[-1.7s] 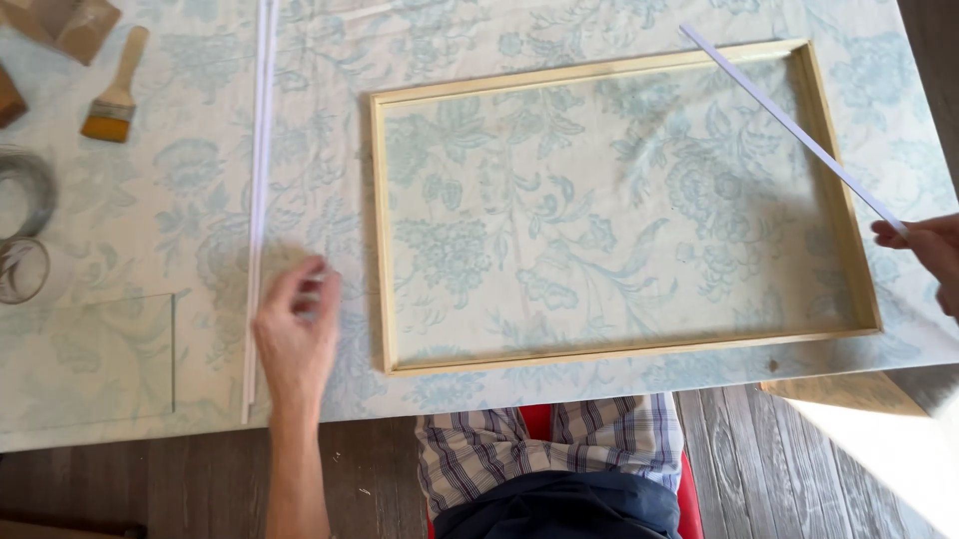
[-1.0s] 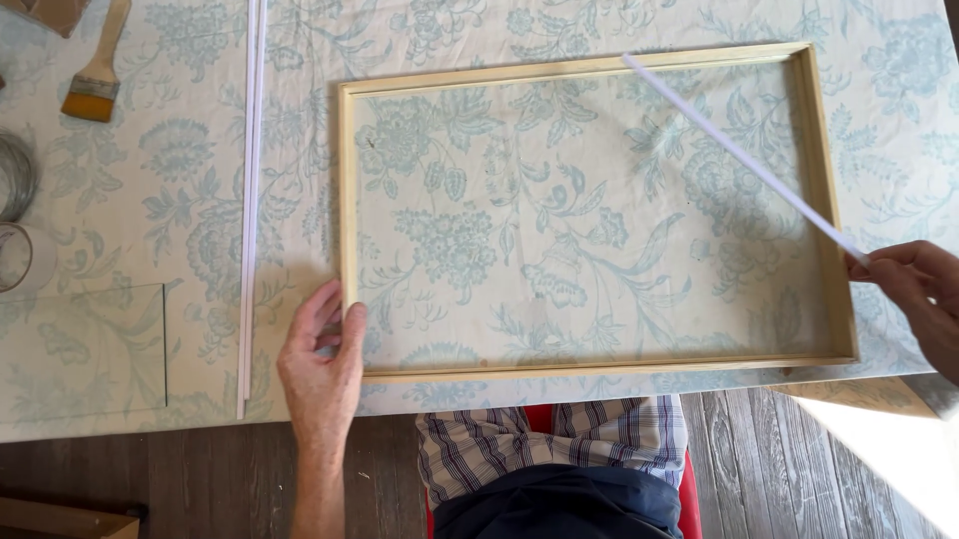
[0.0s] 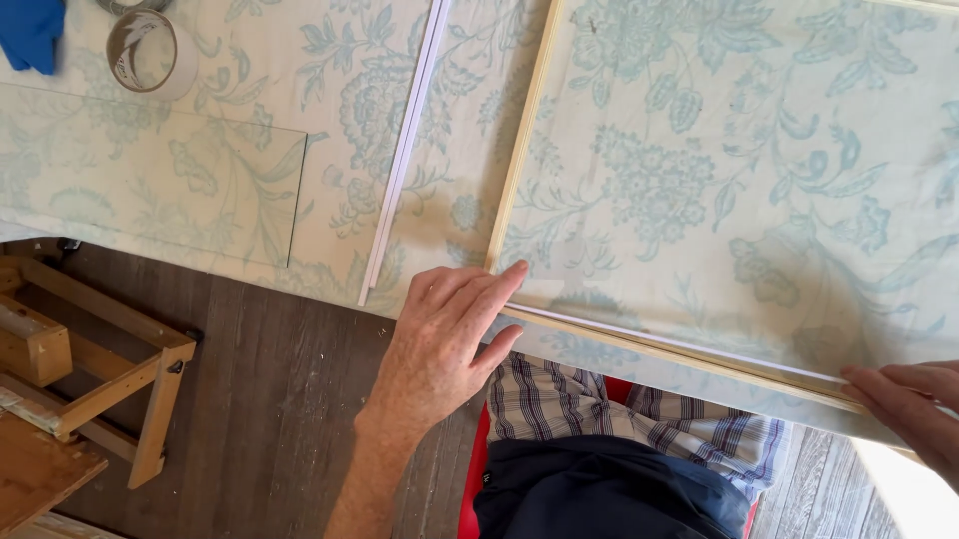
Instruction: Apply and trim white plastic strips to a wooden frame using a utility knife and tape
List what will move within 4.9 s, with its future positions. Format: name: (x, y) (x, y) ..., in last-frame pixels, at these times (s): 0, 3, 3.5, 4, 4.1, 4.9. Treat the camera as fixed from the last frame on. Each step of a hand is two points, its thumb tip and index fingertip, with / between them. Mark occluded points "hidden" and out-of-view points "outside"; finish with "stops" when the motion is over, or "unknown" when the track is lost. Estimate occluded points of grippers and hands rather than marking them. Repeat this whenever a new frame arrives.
white plastic strip: (809, 374) hidden hidden hidden (735, 343) outside
left hand: (516, 319)/(522, 266) outside outside outside (282, 14)/outside outside

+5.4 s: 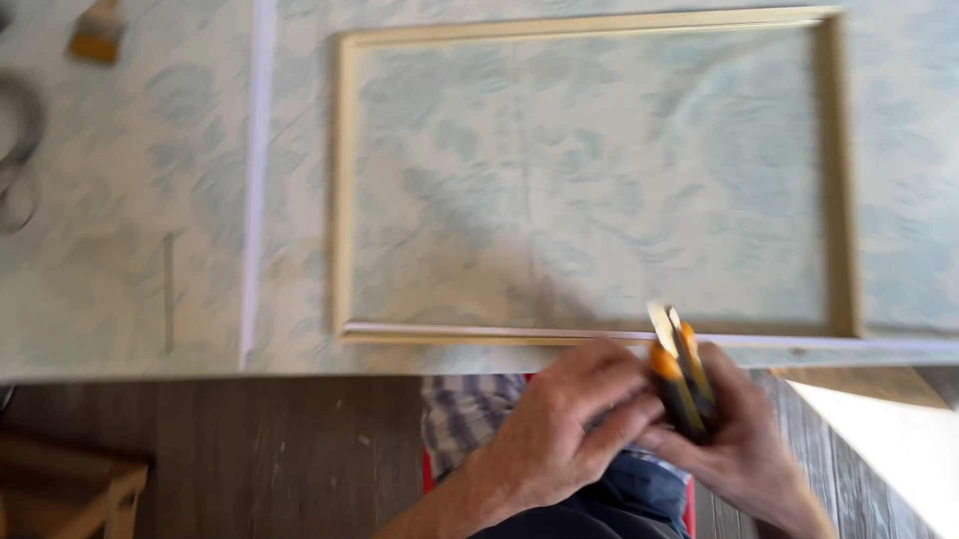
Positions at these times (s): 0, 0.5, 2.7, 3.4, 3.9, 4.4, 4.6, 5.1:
white plastic strip: (749, 340) (585, 333) (666, 320) (717, 313) (733, 352) (719, 356) (734, 356) (667, 346)
yellow and black utility knife: (682, 382) (665, 323) hidden hidden (913, 360) (894, 354) (887, 346) (927, 328)
left hand: (651, 409)/(658, 380) (340, 346)/(336, 319) (458, 336)/(470, 313) (428, 341)/(430, 319) (433, 343)/(430, 336) (626, 354)/(625, 335) (755, 350)/(763, 335) (835, 341)/(838, 340)
right hand: (647, 431)/(661, 373) (659, 348)/(673, 321) unknown

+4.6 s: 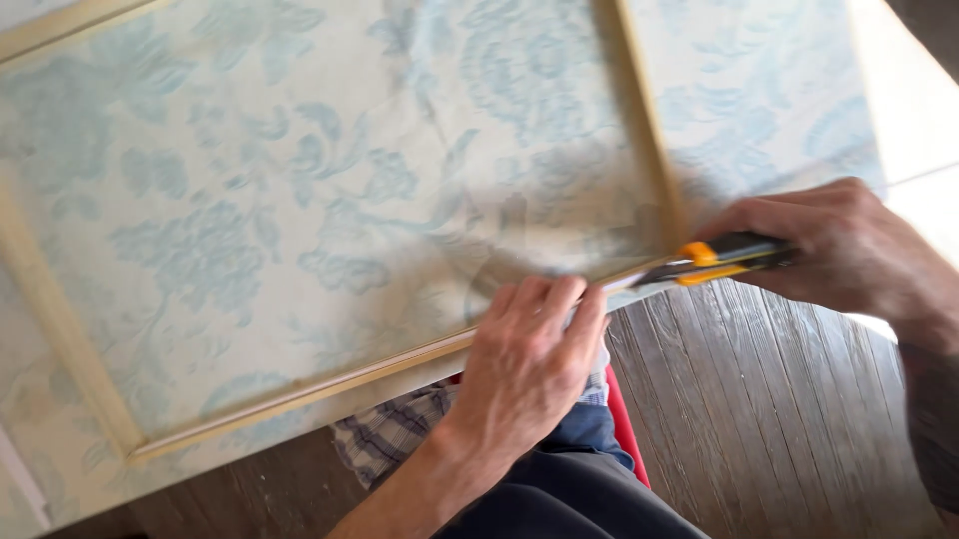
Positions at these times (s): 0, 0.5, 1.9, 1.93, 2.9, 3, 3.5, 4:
white plastic strip: (602, 289) (544, 308) (556, 292) (554, 291) (559, 284) (557, 284) (555, 280) (559, 273)
yellow and black utility knife: (722, 259) (711, 254) (747, 358) (743, 356) (728, 341) (723, 342) (723, 341) (728, 322)
left hand: (592, 306)/(591, 290) (674, 264)/(674, 266) (690, 260)/(688, 250) (691, 260)/(688, 250) (688, 256)/(689, 245) (687, 254)/(686, 245) (677, 245)/(684, 239) (689, 244)/(687, 239)
right hand: (720, 270)/(702, 243) (720, 265)/(711, 236) (735, 385)/(746, 356) (734, 383)/(740, 355) (721, 376)/(725, 338) (716, 381)/(726, 341) (720, 374)/(727, 337) (725, 361)/(730, 318)

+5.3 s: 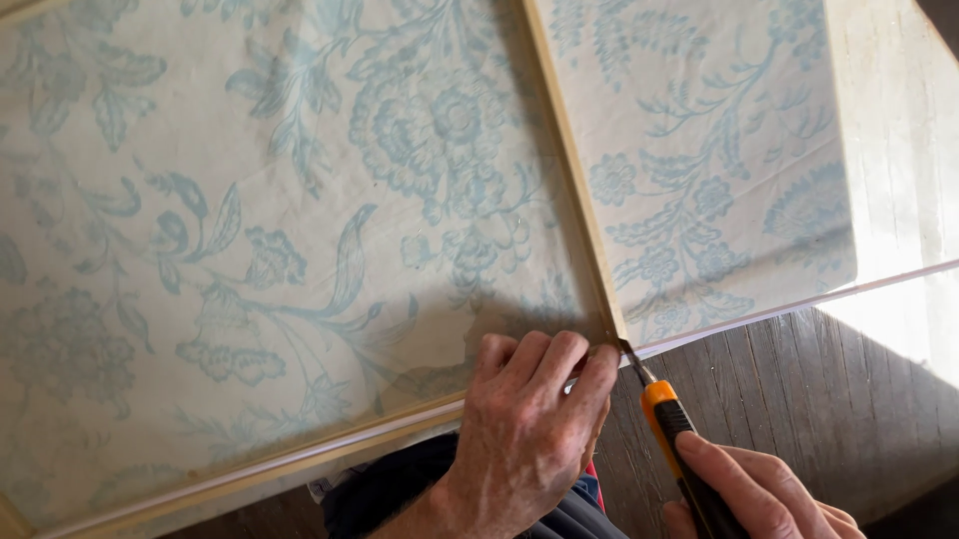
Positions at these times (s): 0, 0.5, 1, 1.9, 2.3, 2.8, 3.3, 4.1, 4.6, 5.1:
wooden frame: (262, 217) (262, 217) (262, 217) (262, 217) (262, 217) (262, 217) (262, 217) (262, 217) (262, 217) (299, 215)
white plastic strip: (457, 406) (466, 410) (465, 414) (475, 415) (461, 408) (461, 411) (466, 417) (479, 400) (531, 375) (536, 363)
yellow and black utility knife: (677, 440) (697, 445) (681, 454) (660, 446) (676, 442) (673, 450) (792, 494) (741, 399) (764, 361) (726, 330)
left hand: (608, 362)/(606, 355) (608, 358)/(604, 365) (612, 369)/(612, 360) (621, 384)/(623, 357) (612, 369)/(610, 356) (608, 369)/(608, 361) (617, 377)/(617, 370) (616, 391)/(614, 392) (307, 531)/outside (133, 538)/outside
right hand: (673, 494)/(692, 430) (690, 509)/(705, 434) (680, 498)/(695, 443) (656, 495)/(669, 448) (670, 501)/(690, 436) (669, 489)/(682, 441) outside/(810, 478) (658, 383)/(698, 373) (674, 356)/(712, 350) (654, 354)/(689, 341)

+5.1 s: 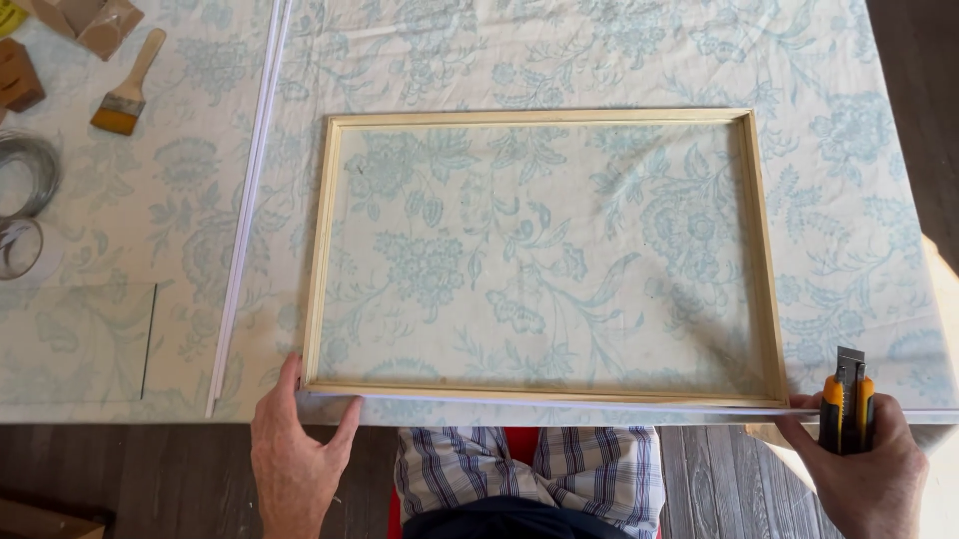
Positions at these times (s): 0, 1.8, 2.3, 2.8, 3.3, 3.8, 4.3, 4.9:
wooden frame: (542, 252) (524, 168) stops
white plastic strip: (674, 409) hidden hidden (697, 370) (679, 387) (683, 389) (694, 385) (686, 387)
yellow and black utility knife: (847, 404) hidden hidden hidden (810, 429) (761, 520) (773, 527) (745, 501)
left hand: (359, 405)/(295, 359) (53, 438)/(76, 297) (68, 422)/(92, 291) (372, 430)/(355, 349) (695, 398)/(716, 385) (710, 394)/(738, 387) (724, 385)/(739, 373) (728, 388)/(735, 387)

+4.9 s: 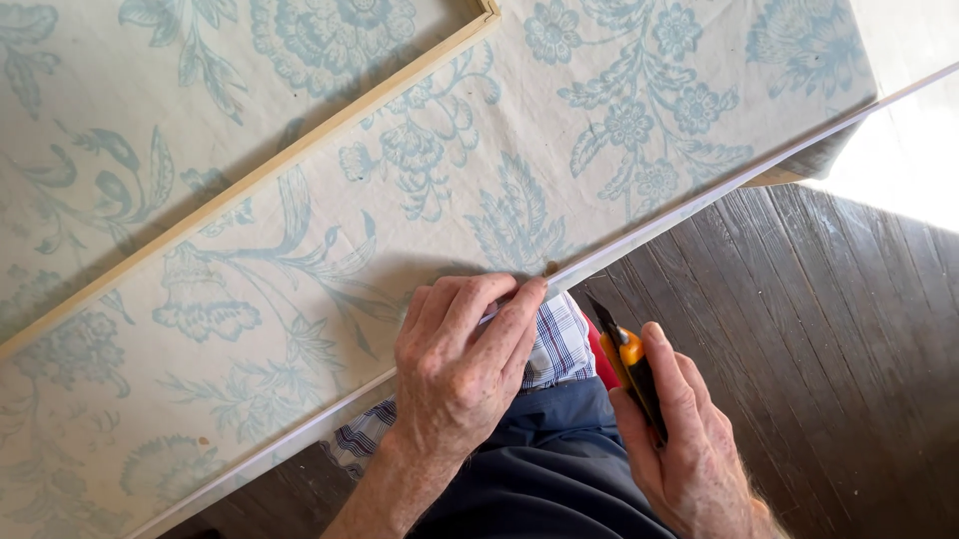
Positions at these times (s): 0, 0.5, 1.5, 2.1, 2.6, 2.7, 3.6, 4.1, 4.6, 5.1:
white plastic strip: (472, 325) (466, 321) (470, 318) (469, 317) (471, 318) (472, 317) (470, 321) (478, 325) (481, 323) (450, 341)
yellow and black utility knife: (631, 367) (628, 356) (615, 348) (615, 349) (617, 348) (616, 348) (616, 345) (627, 359) (621, 342) (616, 336)
left hand: (532, 287)/(542, 280) (525, 285)/(541, 271) (531, 285)/(548, 269) (530, 286)/(546, 268) (533, 289)/(553, 271) (532, 288)/(552, 270) (534, 286)/(551, 275) (546, 291)/(565, 275) (554, 328)/(593, 292) (548, 319)/(585, 297)
right hand: (619, 398)/(655, 328) (627, 407)/(658, 342) (609, 395)/(627, 328) (614, 393)/(625, 328) (615, 391)/(628, 327) (614, 392)/(628, 328) (616, 395)/(628, 327) (658, 420)/(614, 327) (653, 397)/(619, 322) (629, 382)/(624, 318)

